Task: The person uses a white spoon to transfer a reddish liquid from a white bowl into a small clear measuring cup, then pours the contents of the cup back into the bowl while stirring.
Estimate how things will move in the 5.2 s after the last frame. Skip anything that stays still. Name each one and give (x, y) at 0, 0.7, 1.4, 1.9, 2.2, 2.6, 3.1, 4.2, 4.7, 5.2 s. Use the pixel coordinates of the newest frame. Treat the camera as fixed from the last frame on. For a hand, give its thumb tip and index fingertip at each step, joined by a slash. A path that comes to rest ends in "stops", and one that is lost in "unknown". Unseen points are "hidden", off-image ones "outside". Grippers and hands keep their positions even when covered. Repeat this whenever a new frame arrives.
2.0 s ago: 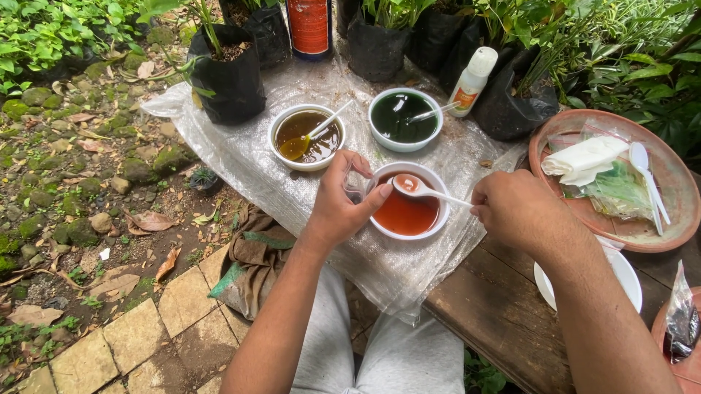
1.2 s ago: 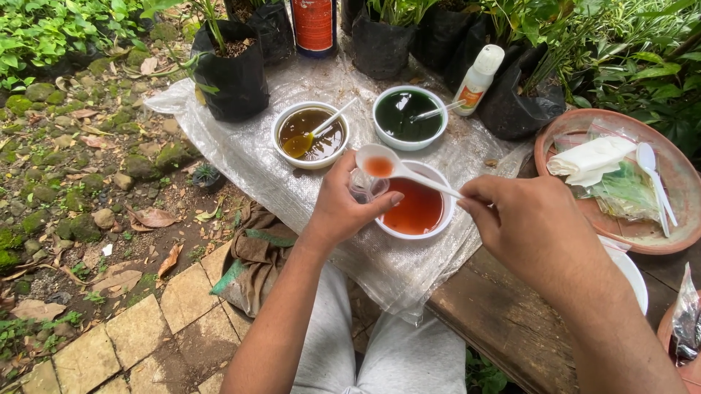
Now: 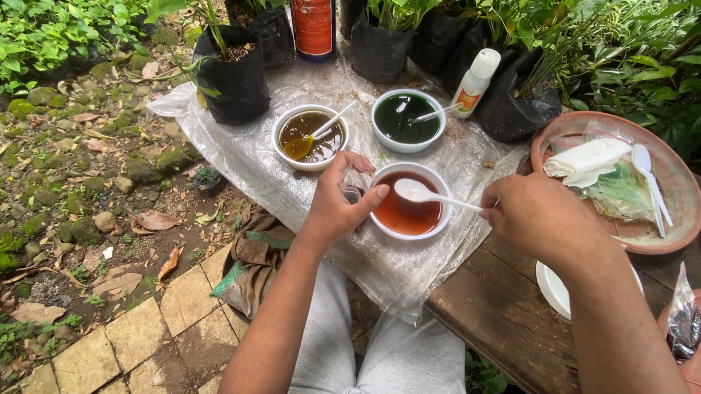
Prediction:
white plastic spoon: (436, 197) (433, 191) (435, 188) (418, 169) (400, 181) (394, 185) (431, 165) hidden hidden hidden
small clear zip bag with dark red liquid: (355, 185) (356, 185) (357, 186) (362, 185) (366, 187) (363, 188) (351, 185) (479, 243) (526, 256) (544, 280)
left hand: (383, 187)/(369, 171) (386, 187)/(371, 172) (387, 189)/(371, 172) (394, 194)/(374, 174) (399, 192)/(379, 170) (396, 192)/(377, 175) (378, 185)/(363, 173) (466, 196)/(445, 197) (482, 205)/(469, 201) (501, 225)/(496, 207)
right hand: (500, 217)/(501, 232) (485, 213)/(488, 218) (490, 209)/(492, 219) (476, 202)/(475, 203) (453, 210)/(460, 210) (450, 218)/(459, 215) (486, 198)/(489, 205) (499, 208)/(474, 209) (572, 217)/(514, 200) (584, 222)/(525, 215)

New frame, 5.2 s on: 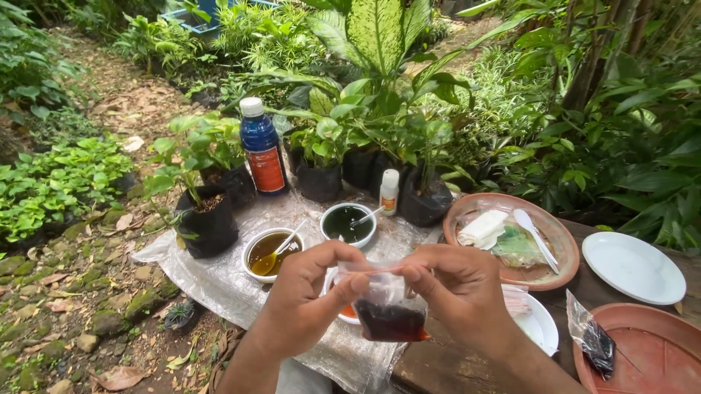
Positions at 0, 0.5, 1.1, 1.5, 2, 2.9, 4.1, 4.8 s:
small clear zip bag with dark red liquid: (387, 303) (392, 337) (498, 386) (665, 328) (654, 331) (615, 319) stops
left hand: (367, 280)/(375, 272) (370, 312)/(365, 312) (478, 360)/(465, 368) (446, 342)/(435, 350) (441, 346)/(430, 361) (443, 349)/(432, 359) (446, 349)/(434, 358) (401, 312)/(421, 307)
right hand: (405, 269)/(388, 273) (391, 314)/(392, 319) (521, 379)/(530, 391) (682, 332)/(668, 341) (668, 299)/outside (512, 304)/(520, 317) (537, 308)/(529, 306) (423, 268)/(415, 252)

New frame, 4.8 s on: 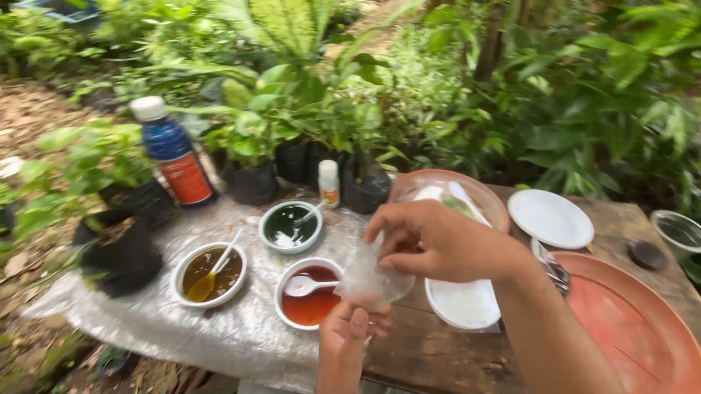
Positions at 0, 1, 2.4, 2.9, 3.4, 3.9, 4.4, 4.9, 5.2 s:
small clear zip bag: (372, 278) (329, 291) (307, 298) (308, 310) (309, 322) (290, 322) (282, 312) (289, 313) (299, 323)
left hand: (363, 310)/(381, 299) (336, 307)/(350, 319) (313, 321)/(324, 329) (303, 313)/(303, 331) (300, 312)/(296, 315) (290, 318)/(295, 324) (303, 320)/(302, 324) (292, 324)/(298, 337) (290, 326)/(284, 343)
right hand: (378, 264)/(367, 248) (329, 293)/(319, 271) (327, 288)/(329, 284) (304, 330)/(319, 327) (291, 334)/(300, 327) (285, 357)/(293, 333) (313, 328)/(309, 337) (304, 330)/(314, 326) (305, 317)/(323, 320)

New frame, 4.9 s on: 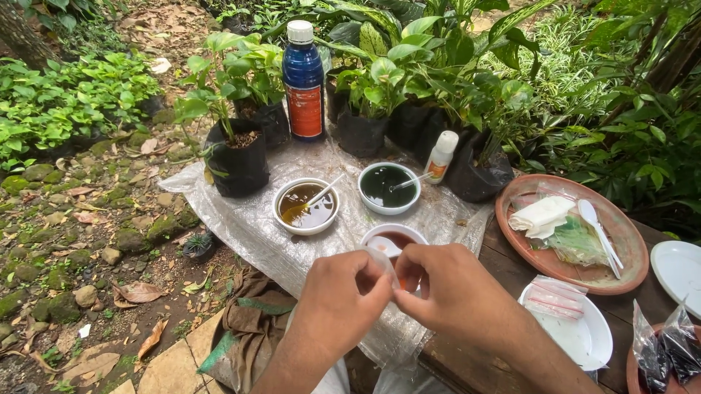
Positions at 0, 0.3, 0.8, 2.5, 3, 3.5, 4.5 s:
small clear zip bag: (383, 268) (388, 281) (374, 276) hidden hidden (187, 293) (374, 243)
left hand: (385, 279)/(387, 294) (379, 281)/(368, 294) (337, 284)/(347, 278) outside unknown
right hand: (393, 290)/(404, 291) (397, 279)/(412, 288) (397, 268)/(398, 279) unknown

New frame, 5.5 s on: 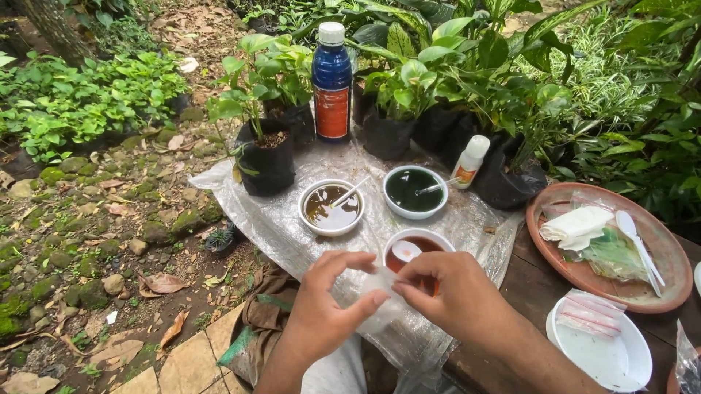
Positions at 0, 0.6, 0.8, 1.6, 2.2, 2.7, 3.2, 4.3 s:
white plastic spoon: (417, 255) (417, 255) (417, 255) (417, 255) (417, 255) (417, 255) (434, 257) (442, 259)
small clear zip bag: (380, 298) (396, 317) (395, 322) (402, 321) (407, 301) (409, 299) (375, 244) (391, 249)
left hand: (382, 293)/(379, 263) (392, 302)/(395, 306) (394, 305)/(398, 314) (437, 341)/(398, 290) (415, 325)/(394, 286) (436, 319)/(410, 271) (403, 262)/(376, 225) (411, 267)/(396, 234)
right hand: (396, 287)/(395, 292) (406, 303)/(410, 309) (409, 316)/(409, 317) (399, 300)/(415, 318) (414, 297)/(427, 311) (406, 280)/(432, 295) (465, 272)/(469, 261) (476, 277)/(480, 275)

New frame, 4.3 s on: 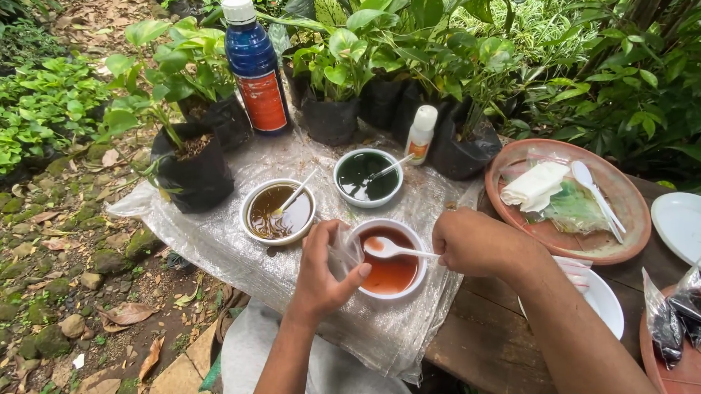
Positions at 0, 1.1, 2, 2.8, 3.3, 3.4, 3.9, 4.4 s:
white plastic spoon: (403, 251) (410, 238) (383, 245) (387, 246) (366, 255) (360, 259) (393, 233) (448, 192)
small clear zip bag: (345, 253) (349, 256) (356, 257) (345, 265) (346, 265) (345, 265) (347, 261) (241, 271)
left hand: (369, 270)/(349, 233) (376, 273)/(354, 244) (383, 268)/(353, 236) (384, 278)/(345, 247) (378, 267)/(348, 247) (376, 263)/(348, 244) (376, 276)/(351, 242) (173, 255)/(268, 241)
right hand: (440, 263)/(444, 259) (468, 242)/(463, 251) (412, 252)/(409, 249) (394, 243)/(395, 235) (363, 266)/(362, 256) (359, 267)/(358, 258) (409, 220)/(405, 219) (500, 153)/(485, 161)

